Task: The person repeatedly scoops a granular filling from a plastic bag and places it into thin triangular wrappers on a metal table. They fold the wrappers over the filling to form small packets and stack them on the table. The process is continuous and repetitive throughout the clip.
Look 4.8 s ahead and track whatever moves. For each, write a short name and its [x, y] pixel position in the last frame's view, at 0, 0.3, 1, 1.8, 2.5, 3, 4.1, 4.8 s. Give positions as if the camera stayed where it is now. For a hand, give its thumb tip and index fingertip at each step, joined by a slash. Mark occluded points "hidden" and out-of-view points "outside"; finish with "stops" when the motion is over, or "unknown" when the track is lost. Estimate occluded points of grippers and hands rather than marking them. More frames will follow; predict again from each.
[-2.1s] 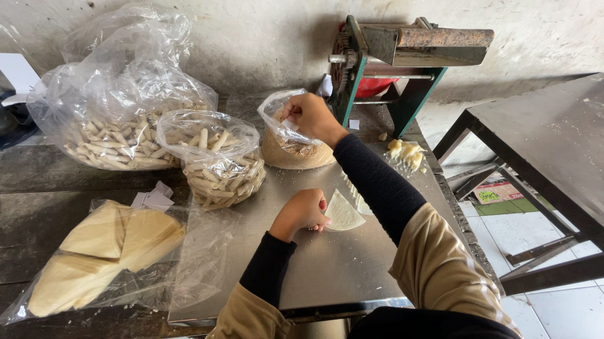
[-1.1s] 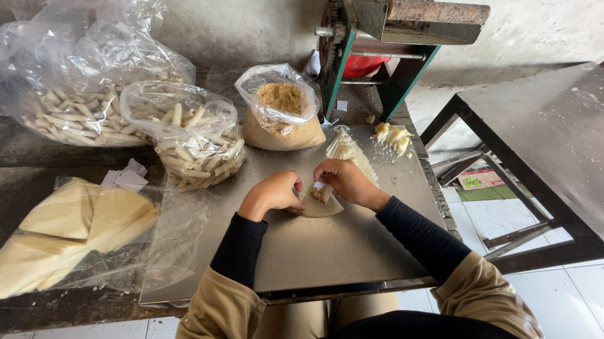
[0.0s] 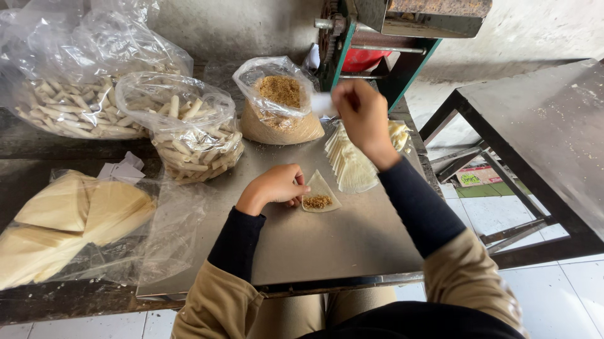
small white and teal card scoop: [321, 103] [281, 79] stops
thin triangular pastry wrapper: [319, 196] [320, 192] [322, 192] [319, 189] [321, 186] [319, 185] stops
left hand: [308, 190]/[299, 187] [304, 192]/[301, 183] [314, 199]/[308, 183] [311, 212]/[309, 196] [316, 198]/[312, 194] [315, 197]/[308, 193] [315, 186]/[309, 184] [317, 181]/[311, 179]
right hand: [339, 97]/[336, 96] [309, 113]/[311, 109] [333, 198]/[341, 198] [322, 205]/[318, 199] [321, 204]/[323, 199] [321, 198]/[325, 193] [320, 187]/[327, 182] [325, 182]/[325, 177]

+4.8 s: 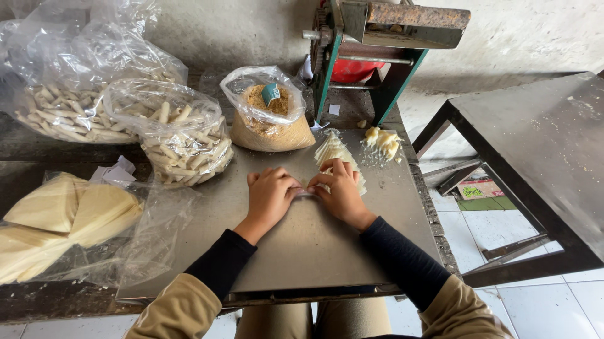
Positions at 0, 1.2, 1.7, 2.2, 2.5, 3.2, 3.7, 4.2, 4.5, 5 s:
small white and teal card scoop: [271, 92] [271, 92] [271, 92] [271, 92] [271, 92] [271, 92] [271, 92] [262, 97] [260, 82] [260, 104]
thin triangular pastry wrapper: [304, 191] [304, 172] hidden hidden hidden hidden hidden hidden hidden hidden
thin triangular pastry wrapper: hidden hidden hidden [344, 167] [350, 175] [329, 178] [304, 191] [296, 194] stops
left hand: [303, 191]/[298, 188] [303, 176]/[296, 175] [123, 110]/[108, 135] [326, 176]/[323, 174] [330, 187]/[332, 179] [309, 166]/[314, 173] [295, 195]/[284, 185] [281, 196]/[282, 187] [286, 201]/[278, 188] [280, 198]/[279, 185]
right hand: [311, 192]/[311, 187] [338, 176]/[312, 150] [333, 197]/[333, 182] [329, 194]/[334, 190] [356, 164]/[358, 162] [336, 164]/[328, 165] [325, 161]/[319, 152] [279, 98]/[255, 95] [262, 78]/[259, 76] [262, 101]/[261, 99]

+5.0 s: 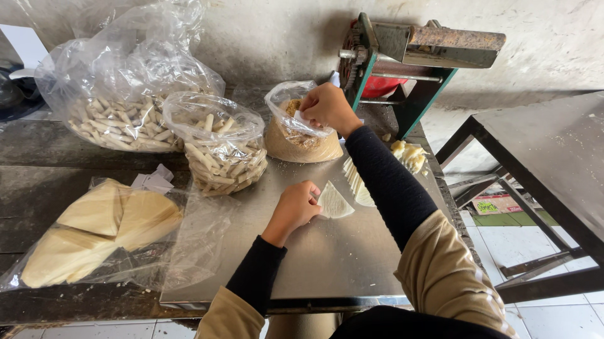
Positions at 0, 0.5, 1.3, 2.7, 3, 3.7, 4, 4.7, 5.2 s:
small white and teal card scoop: [302, 117] [321, 103] [332, 197] [316, 116] stops
left hand: [319, 208]/[317, 195] [321, 211]/[317, 194] [314, 206]/[314, 195] [326, 203]/[320, 193] [326, 200]/[321, 191] [327, 212]/[326, 208] [333, 215]/[324, 203] [333, 208]/[325, 203] [331, 201]/[325, 199]
right hand: [305, 114]/[304, 112] [325, 102]/[325, 99] [338, 192]/[336, 188] [350, 213]/[358, 209] [341, 209]/[344, 206] [336, 217]/[335, 209] [339, 206]/[337, 204] [338, 205]/[340, 202] [339, 204]/[340, 198]

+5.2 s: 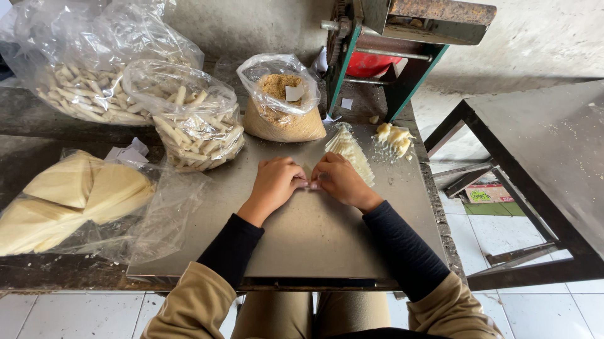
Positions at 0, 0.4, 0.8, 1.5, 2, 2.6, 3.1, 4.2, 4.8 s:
thin triangular pastry wrapper: [310, 184] [308, 179] [309, 180] [308, 185] [308, 182] [304, 174] [299, 144] hidden hidden
thin triangular pastry wrapper: hidden hidden hidden hidden hidden hidden hidden [355, 171] [331, 169]
left hand: [307, 184]/[300, 182] [307, 181]/[300, 181] [307, 179]/[300, 178] [304, 183]/[297, 182] [307, 183]/[302, 180] [298, 170]/[301, 165] [298, 147]/[291, 145] [335, 181]/[339, 173] [312, 166]/[315, 171]
right hand: [314, 187]/[315, 181] [312, 179]/[315, 175] [312, 177]/[318, 175] [313, 187]/[319, 184] [313, 179]/[313, 176] [323, 181]/[308, 170] [347, 168]/[331, 146] [360, 160]/[362, 158] [336, 164]/[331, 158]

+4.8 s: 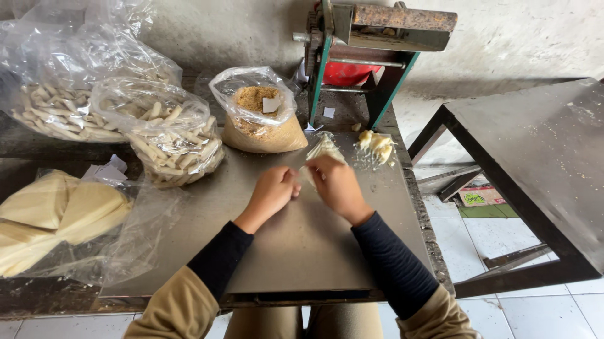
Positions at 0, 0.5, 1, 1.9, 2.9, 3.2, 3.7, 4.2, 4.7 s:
small white and teal card scoop: [271, 105] [271, 105] [263, 106] [254, 102] [279, 96] [285, 111] [293, 190] [301, 196] [261, 93]
thin triangular pastry wrapper: [310, 175] [298, 191] [293, 193] [291, 192] [292, 194] stops
left hand: [293, 173]/[297, 178] [289, 198]/[276, 181] [275, 191]/[277, 180] [279, 195]/[273, 178] [276, 199]/[271, 187] [275, 198]/[273, 191] [274, 200]/[273, 193] [273, 201]/[273, 195] [283, 195]/[282, 188]
right hand: [314, 170]/[309, 164] [305, 126]/[307, 120] [275, 105]/[279, 103] [251, 99]/[251, 92] [275, 89]/[279, 85] [289, 108]/[290, 105] [290, 180]/[289, 175] [296, 194]/[291, 188] [264, 91]/[268, 90]

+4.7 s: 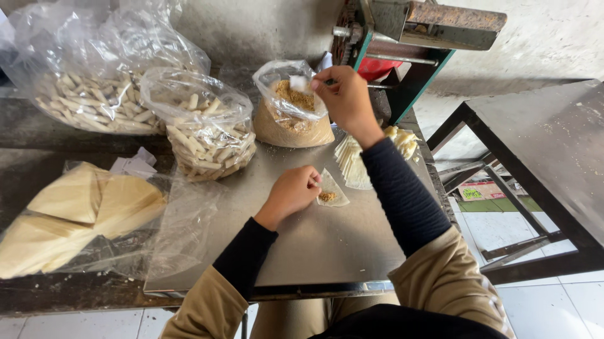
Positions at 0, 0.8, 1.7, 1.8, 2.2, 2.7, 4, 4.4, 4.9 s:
small white and teal card scoop: [301, 84] [286, 94] stops
thin triangular pastry wrapper: [329, 191] [331, 189] [328, 184] [328, 185] [327, 186] [331, 187] [331, 186] [326, 182] [325, 174]
left hand: [319, 188]/[317, 181] [326, 194]/[323, 183] [323, 191]/[319, 187] [325, 198]/[319, 187] [325, 192]/[321, 188] [328, 189]/[320, 185] [326, 184]/[321, 182] [326, 184]/[317, 182] [318, 172]/[323, 166]
right hand: [312, 82]/[316, 82] [340, 191]/[346, 190] [330, 200]/[331, 194] [331, 193]/[329, 190] [330, 189]/[331, 187] [330, 188]/[337, 185] [332, 186]/[334, 179] [330, 183]/[336, 178] [338, 178]/[328, 163]

